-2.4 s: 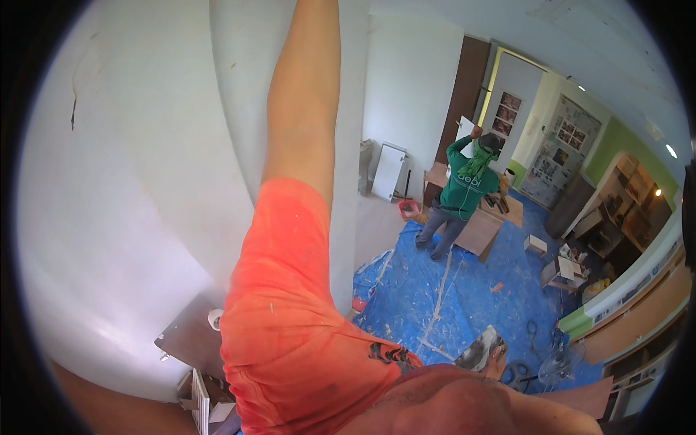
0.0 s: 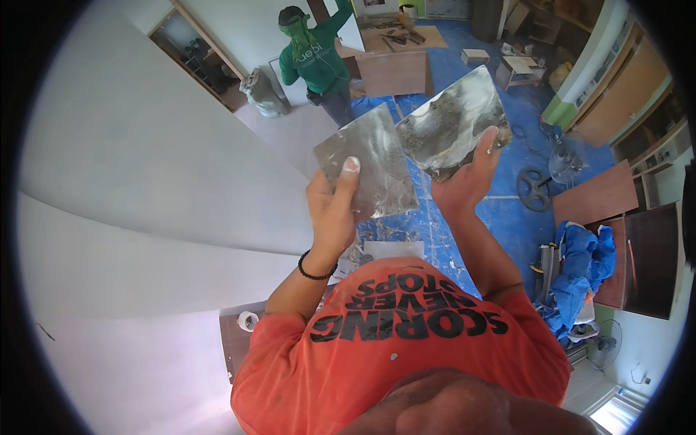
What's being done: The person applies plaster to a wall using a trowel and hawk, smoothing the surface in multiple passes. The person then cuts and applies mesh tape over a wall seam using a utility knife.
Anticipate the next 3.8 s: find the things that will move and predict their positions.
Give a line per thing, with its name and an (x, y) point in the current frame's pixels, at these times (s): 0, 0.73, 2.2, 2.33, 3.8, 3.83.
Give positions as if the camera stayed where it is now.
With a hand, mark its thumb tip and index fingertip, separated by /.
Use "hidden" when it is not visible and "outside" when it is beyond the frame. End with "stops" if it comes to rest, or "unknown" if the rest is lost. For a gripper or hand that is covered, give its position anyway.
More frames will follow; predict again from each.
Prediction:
plain grey metal scraper blade: (367, 165) hidden (391, 162) (358, 181) (229, 364) (233, 361)
plaster-smeared metal scraper blade: (454, 124) (458, 150) (382, 151) (361, 158) (214, 310) (214, 311)
right hand: (489, 128)/(475, 108) (481, 139)/(476, 122) (406, 154)/(386, 158) (374, 155)/(356, 164) (205, 293)/(202, 289) (204, 296)/(200, 291)

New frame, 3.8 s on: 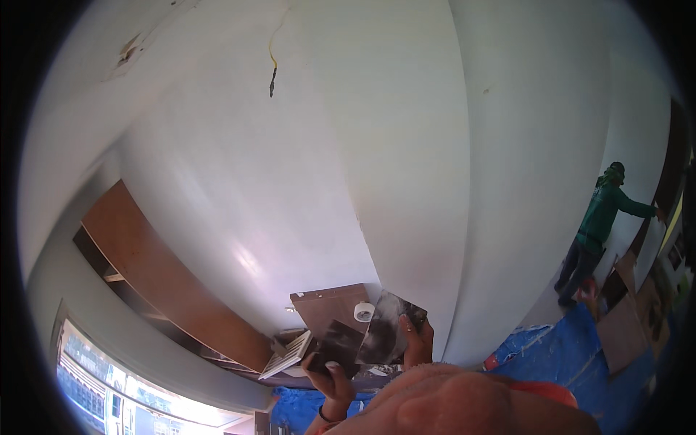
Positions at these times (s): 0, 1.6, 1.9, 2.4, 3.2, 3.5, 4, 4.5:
plain grey metal scraper blade: (336, 348) (405, 377) (388, 387) (369, 393) (321, 410) (340, 388) (391, 380) (336, 403)
plaster-smeared metal scraper blade: (389, 328) (419, 325) (392, 328) (381, 324) (360, 313) (364, 315) (381, 356) (385, 365)
left hand: (334, 362)/(317, 351) (384, 383)/(373, 371) (365, 391)/(352, 385) (353, 397)/(340, 392) (311, 420)/(296, 412) (325, 396)/(312, 389) (397, 403)/(391, 398) (342, 421)/(341, 409)
right hand: (404, 316)/(406, 307) (431, 311)/(428, 298) (405, 317)/(398, 303) (393, 310)/(383, 302) (386, 298)/(372, 285) (386, 305)/(373, 294) (388, 348)/(376, 350) (383, 350)/(373, 349)

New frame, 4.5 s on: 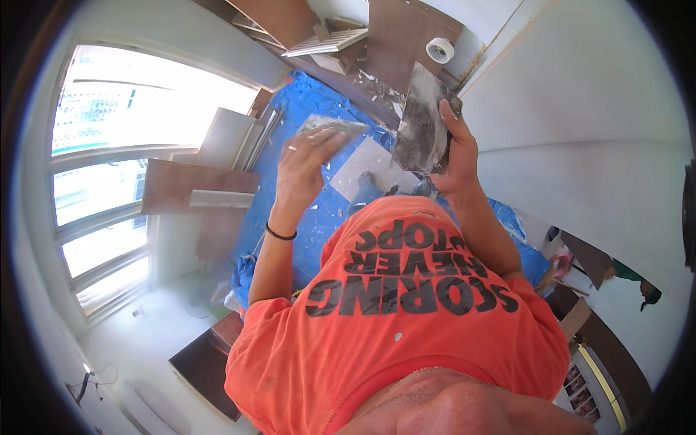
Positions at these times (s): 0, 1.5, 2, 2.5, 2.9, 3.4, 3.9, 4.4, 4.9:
plain grey metal scraper blade: (332, 128) (348, 105) (329, 67) (363, 63) (386, 71) (385, 55) hidden hidden hidden
plaster-smeared metal scraper blade: (425, 122) (374, 110) (336, 66) (367, 64) (390, 72) (389, 57) hidden hidden hidden
roll of white mesh tape: (440, 50) (440, 50) (440, 50) (440, 50) (440, 50) (446, 53) (389, 111) (386, 117) (388, 103)
left hand: (323, 152)/(334, 135) (368, 137)/(366, 127) (331, 121)/(329, 121) (360, 105)/(361, 107) (376, 100)/(376, 103) (318, 187)/(318, 189) (300, 212)/(301, 214) (308, 159)/(309, 159) (298, 168)/(301, 160)
right hand: (442, 105)/(430, 93) (402, 137)/(410, 134) (431, 160)/(429, 164) (418, 171)/(419, 172) (446, 62)/(464, 56) (458, 67)/(469, 56) (396, 117)/(407, 110) (379, 117)/(398, 114) (404, 94)/(397, 95)

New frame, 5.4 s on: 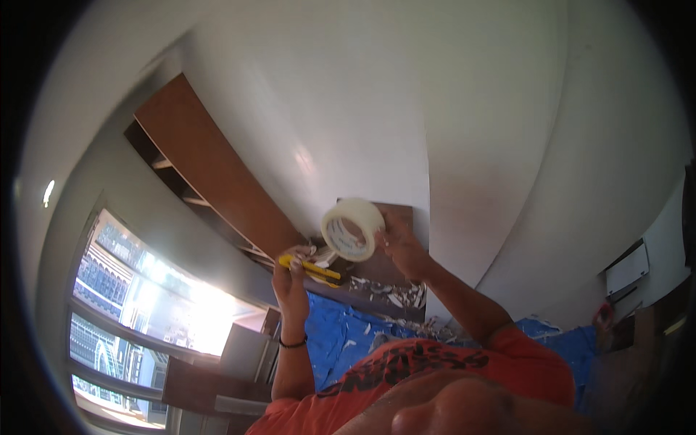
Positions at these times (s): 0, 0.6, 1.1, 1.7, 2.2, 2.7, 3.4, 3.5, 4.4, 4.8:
roll of white mesh tape: (353, 229) (323, 234) (303, 234) (325, 233) (331, 251) (336, 255) (342, 254) (342, 257) (334, 268) (346, 264)
yellow utility knife: (310, 269) (321, 284) (307, 278) (306, 273) (305, 278) (306, 287) (313, 288) (313, 290) (309, 293) (320, 299)
left hand: (300, 261)/(302, 254) (330, 271)/(323, 259) (312, 267)/(306, 255) (329, 268)/(317, 249) (335, 275)/(325, 260) (338, 280)/(330, 266) (340, 285)/(331, 273) (340, 284)/(332, 274) (338, 283)/(330, 278) (346, 297)/(339, 283)
right hand: (373, 230)/(366, 211) (341, 253)/(338, 207) (327, 257)/(318, 229) (324, 237)/(317, 196) (328, 257)/(319, 222) (333, 255)/(325, 229) (337, 254)/(332, 232) (335, 255)/(331, 233) (340, 280)/(333, 247) (345, 287)/(345, 239)

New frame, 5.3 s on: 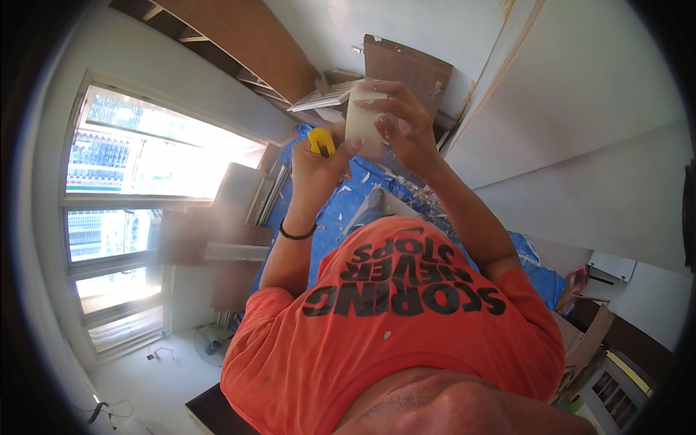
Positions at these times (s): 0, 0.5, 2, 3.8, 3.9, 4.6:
roll of white mesh tape: (368, 120) (370, 116) (371, 139) (345, 182) (344, 182) (325, 136)
yellow utility knife: (323, 145) (316, 150) (315, 167) (304, 183) (303, 182) (298, 138)
left hand: (358, 141)/(354, 131) (356, 150)/(352, 135) (353, 165)/(349, 152) (333, 178)/(334, 172) (330, 179)/(332, 172) (314, 140)/(318, 132)
right hand: (365, 132)/(362, 102) (360, 146)/(383, 78) (366, 152)/(377, 125) (370, 164)/(362, 150) (370, 164)/(361, 151) (346, 118)/(348, 100)

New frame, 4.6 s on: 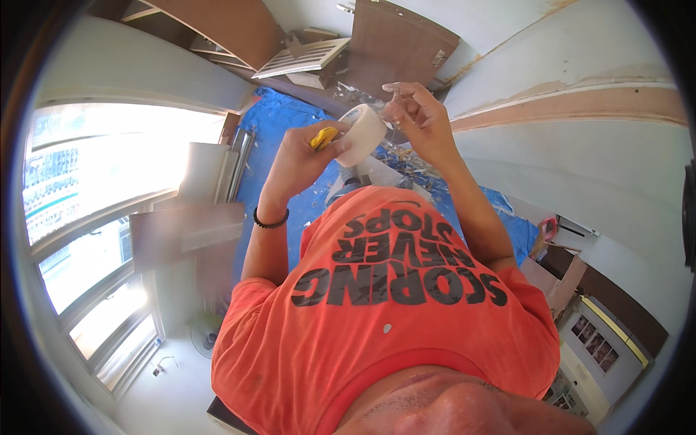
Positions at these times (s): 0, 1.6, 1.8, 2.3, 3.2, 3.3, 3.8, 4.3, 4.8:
roll of white mesh tape: (360, 135) (282, 73) (282, 30) hidden hidden hidden hidden hidden hidden
yellow utility knife: (323, 138) (210, 78) (228, 103) hidden hidden hidden hidden hidden hidden
left hand: (348, 142)/(347, 128) (242, 57)/(256, 39) (270, 76)/(259, 39) unknown
right hand: (386, 113)/(387, 89) (311, 32)/(313, 25) outside unknown

